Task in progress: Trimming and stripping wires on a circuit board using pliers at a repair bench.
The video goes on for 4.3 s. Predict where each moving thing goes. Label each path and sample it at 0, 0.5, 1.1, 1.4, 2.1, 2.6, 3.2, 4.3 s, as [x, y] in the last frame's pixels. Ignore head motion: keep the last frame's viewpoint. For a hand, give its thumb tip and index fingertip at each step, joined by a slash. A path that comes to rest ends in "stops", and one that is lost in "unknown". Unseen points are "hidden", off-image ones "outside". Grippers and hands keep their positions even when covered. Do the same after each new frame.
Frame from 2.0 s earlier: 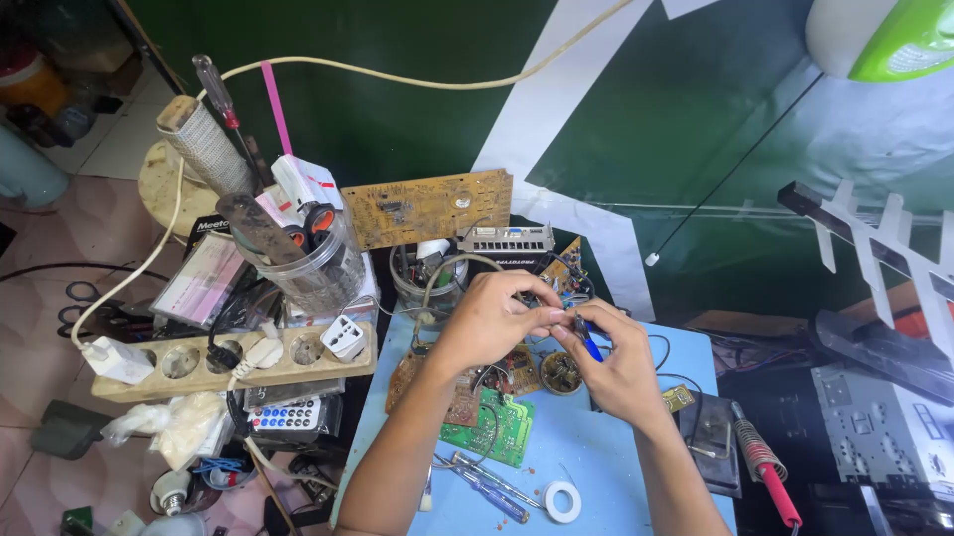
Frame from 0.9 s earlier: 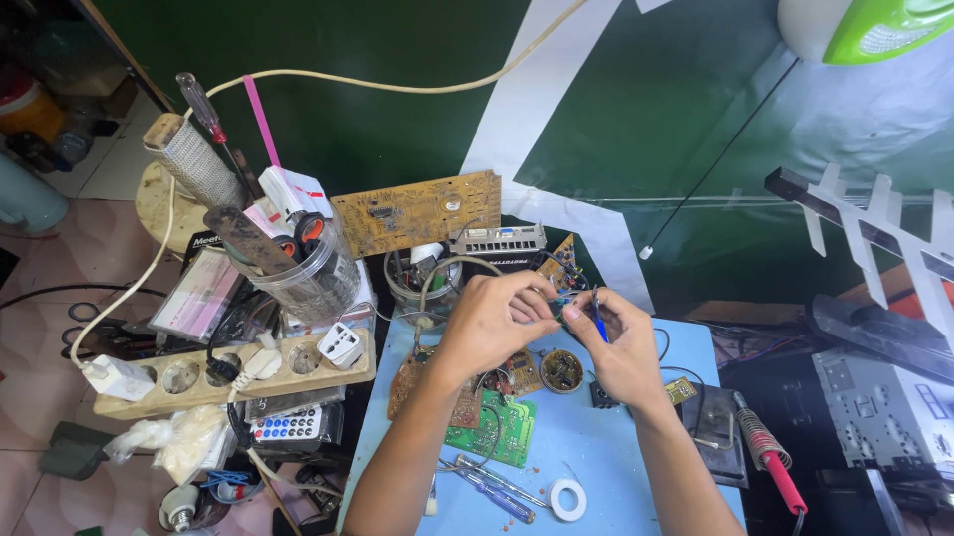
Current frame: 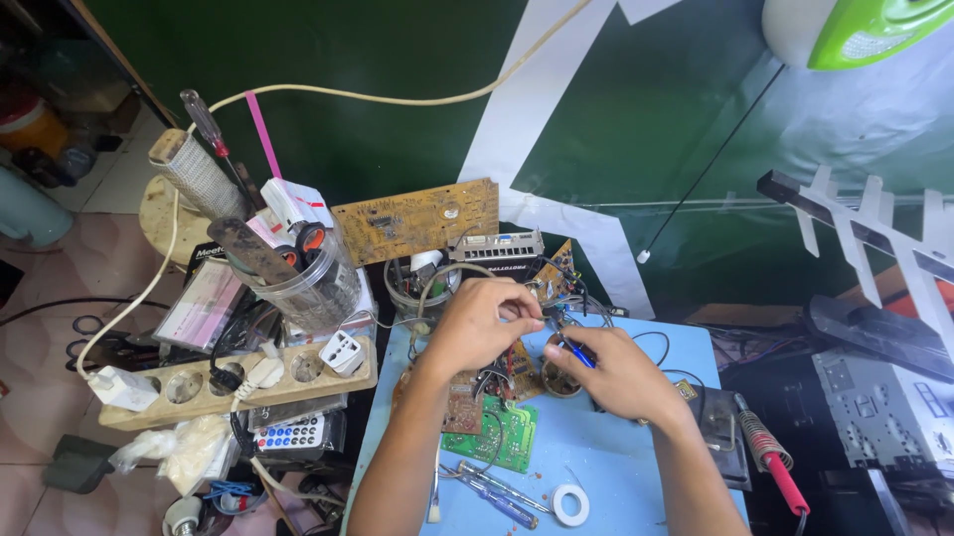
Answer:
left hand: [534, 326]/[540, 319] [541, 330]/[545, 322] [543, 329]/[546, 322] [542, 328]/[552, 303] [536, 331]/[544, 307] [534, 331]/[538, 325] [537, 319]/[542, 321] [540, 314]/[555, 319]
right hand: [550, 344]/[552, 361] [551, 342]/[560, 361] [551, 343]/[557, 365] [547, 345]/[556, 367] [540, 339]/[555, 371] [539, 335]/[559, 374] [542, 327]/[559, 366] [546, 321]/[566, 350]

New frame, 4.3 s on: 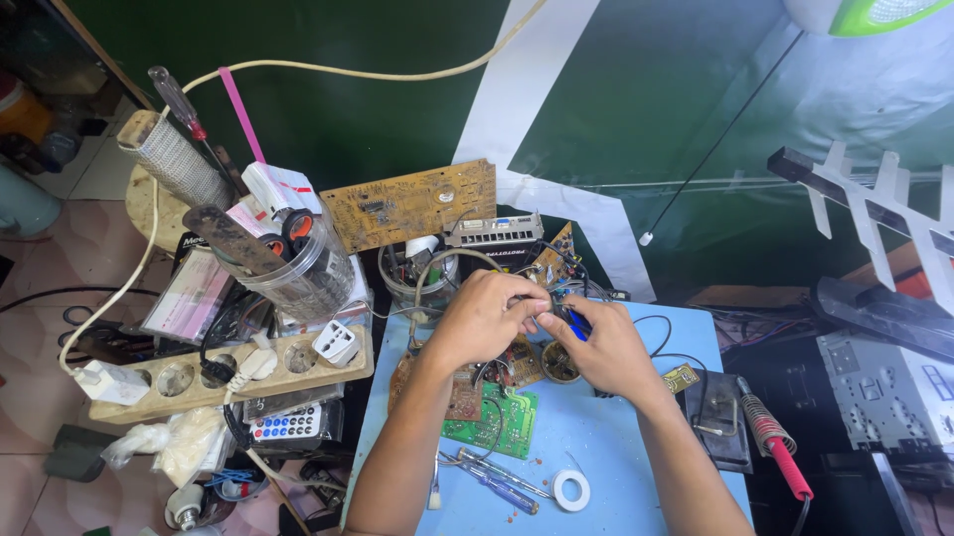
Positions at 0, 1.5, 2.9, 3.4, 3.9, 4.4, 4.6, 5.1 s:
right hand: [545, 311]/[566, 340] [550, 308]/[567, 343] [545, 316]/[574, 350] [545, 316]/[570, 348] [545, 318]/[574, 351] [546, 321]/[574, 355] [544, 321]/[574, 354] [541, 330]/[560, 348]

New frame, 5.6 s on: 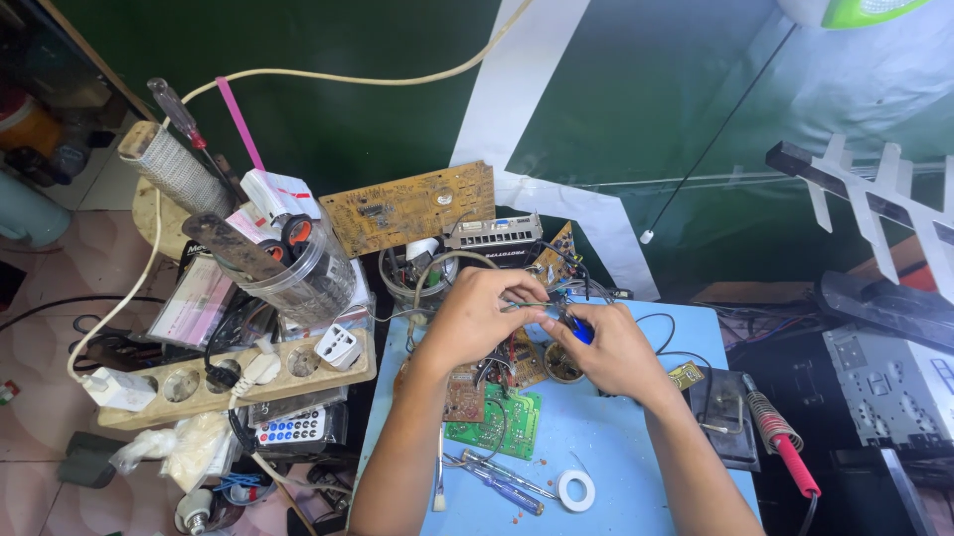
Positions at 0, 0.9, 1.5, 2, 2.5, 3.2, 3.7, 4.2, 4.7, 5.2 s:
blue-handled cutting pliers: [578, 328] [589, 332] [588, 325] [599, 322] [626, 288] [565, 341] [557, 326] [574, 322] stops
grey cable with thin wire ends: [528, 304] [535, 317] [540, 305] [547, 313] [538, 322] [501, 301] [513, 303] [515, 303] stops
left hand: [541, 316]/[547, 301] [544, 317]/[553, 338] [558, 307]/[569, 299] [566, 309]/[564, 316] [550, 331]/[560, 342] [516, 298]/[532, 296] [535, 302]/[539, 307] [529, 308]/[538, 296] [532, 316]/[532, 298] [542, 318]/[542, 296]
right hand: [550, 321]/[569, 349] [573, 334]/[578, 333] [557, 325]/[575, 355] [578, 315]/[588, 323] [560, 314]/[572, 319] [553, 292]/[550, 330] [555, 317]/[555, 348] [557, 333]/[554, 311] [558, 322]/[545, 312] [559, 322]/[548, 314]

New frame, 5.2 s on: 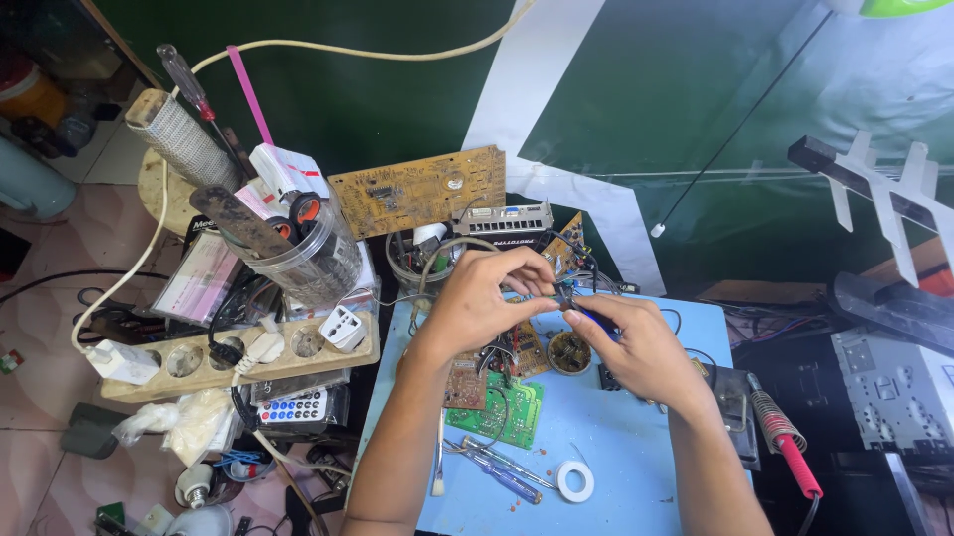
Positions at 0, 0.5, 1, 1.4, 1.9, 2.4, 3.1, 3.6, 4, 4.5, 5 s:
blue-handled cutting pliers: [590, 316] [591, 317] [626, 266] [622, 264] [622, 268] [587, 310] [596, 313] [593, 317] [594, 318] [594, 316] [624, 273]
left hand: [553, 307]/[554, 284] [551, 308]/[562, 285] [553, 313]/[567, 290] [553, 316]/[564, 293] [553, 308]/[562, 288] [554, 296]/[548, 271] [559, 311]/[566, 251] [558, 306]/[569, 251] [559, 303]/[572, 254] [555, 308]/[572, 267] [555, 309]/[568, 266]
right hand: [570, 311]/[558, 303] [569, 324]/[562, 298] [575, 302]/[565, 291] [574, 298]/[559, 294] [575, 289]/[566, 266] [575, 308]/[552, 294] [580, 309]/[561, 297] [577, 319]/[561, 300] [571, 321]/[558, 297] [572, 324]/[561, 298] [569, 309]/[561, 289]

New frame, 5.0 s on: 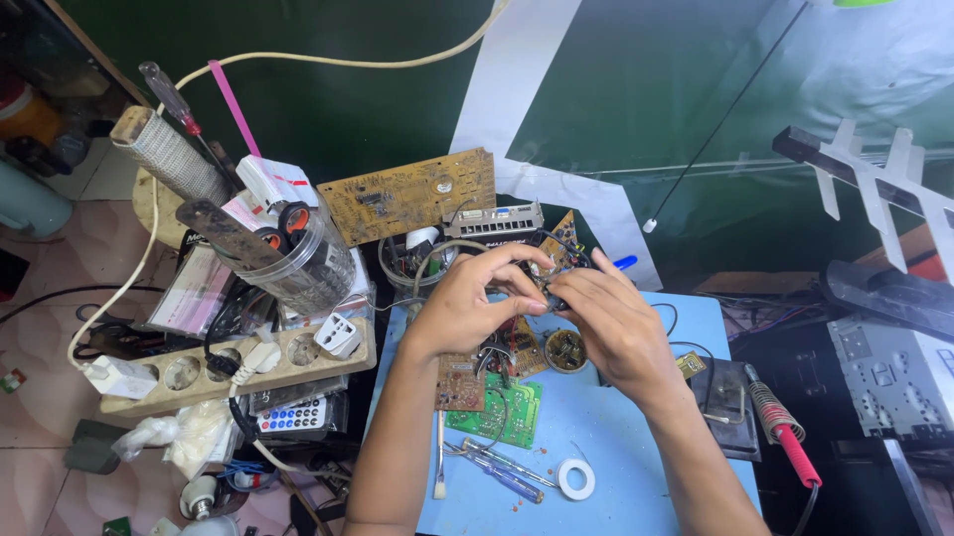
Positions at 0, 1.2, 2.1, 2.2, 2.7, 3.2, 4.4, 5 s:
blue-handled cutting pliers: [611, 270] [603, 356] [599, 353] [598, 344] [596, 326] [599, 321] [593, 355] [602, 358]
left hand: [543, 308]/[555, 264] [548, 308]/[558, 284] [556, 307]/[569, 301] [554, 303]/[563, 297] [548, 292]/[553, 297] [554, 299]/[564, 288] [544, 294]/[560, 300] [552, 309]/[556, 291]
right hand: [558, 307]/[549, 287] [569, 306]/[564, 304] [567, 297]/[565, 306] [564, 301]/[562, 306] [560, 297]/[558, 304] [569, 290]/[567, 299] [570, 298]/[556, 305] [561, 303]/[554, 300]

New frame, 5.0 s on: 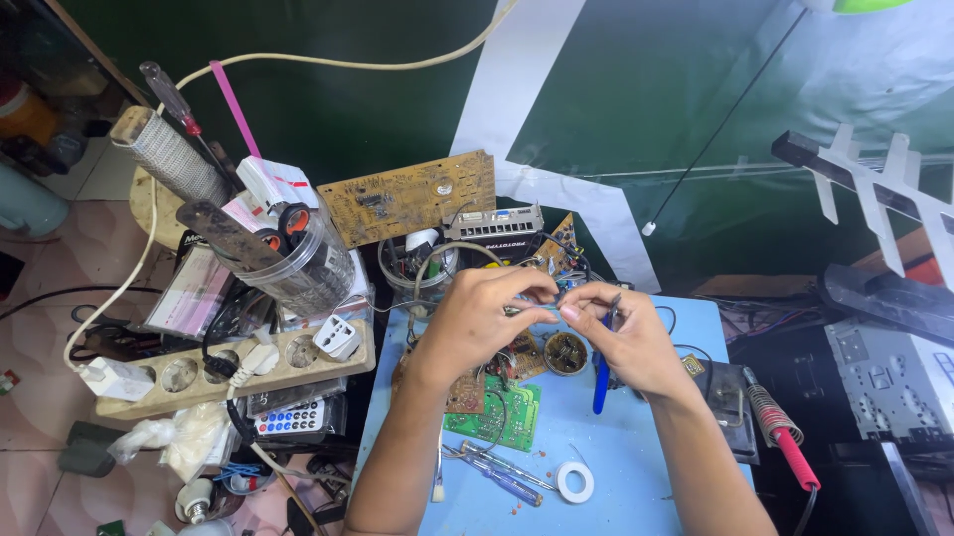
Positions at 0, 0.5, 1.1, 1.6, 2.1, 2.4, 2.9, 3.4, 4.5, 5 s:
blue-handled cutting pliers: [604, 362] [610, 329] [620, 321] [611, 360] [612, 354] [618, 337] [620, 334] [625, 379] [605, 368] [602, 332]
left hand: [554, 313]/[559, 294] [547, 306]/[559, 279] [546, 312]/[559, 287] [552, 311]/[561, 288] [556, 314]/[562, 293] [558, 317]/[566, 298] [551, 313]/[554, 276] [556, 321]/[561, 307] [550, 301]/[554, 292] [551, 295]/[550, 275]
right hand: [563, 307]/[556, 303] [564, 304]/[561, 302] [569, 307]/[564, 308] [576, 307]/[568, 314] [572, 309]/[563, 300] [572, 321]/[562, 322] [580, 298]/[582, 303] [569, 327]/[556, 339] [565, 302]/[563, 329] [566, 299]/[556, 306]

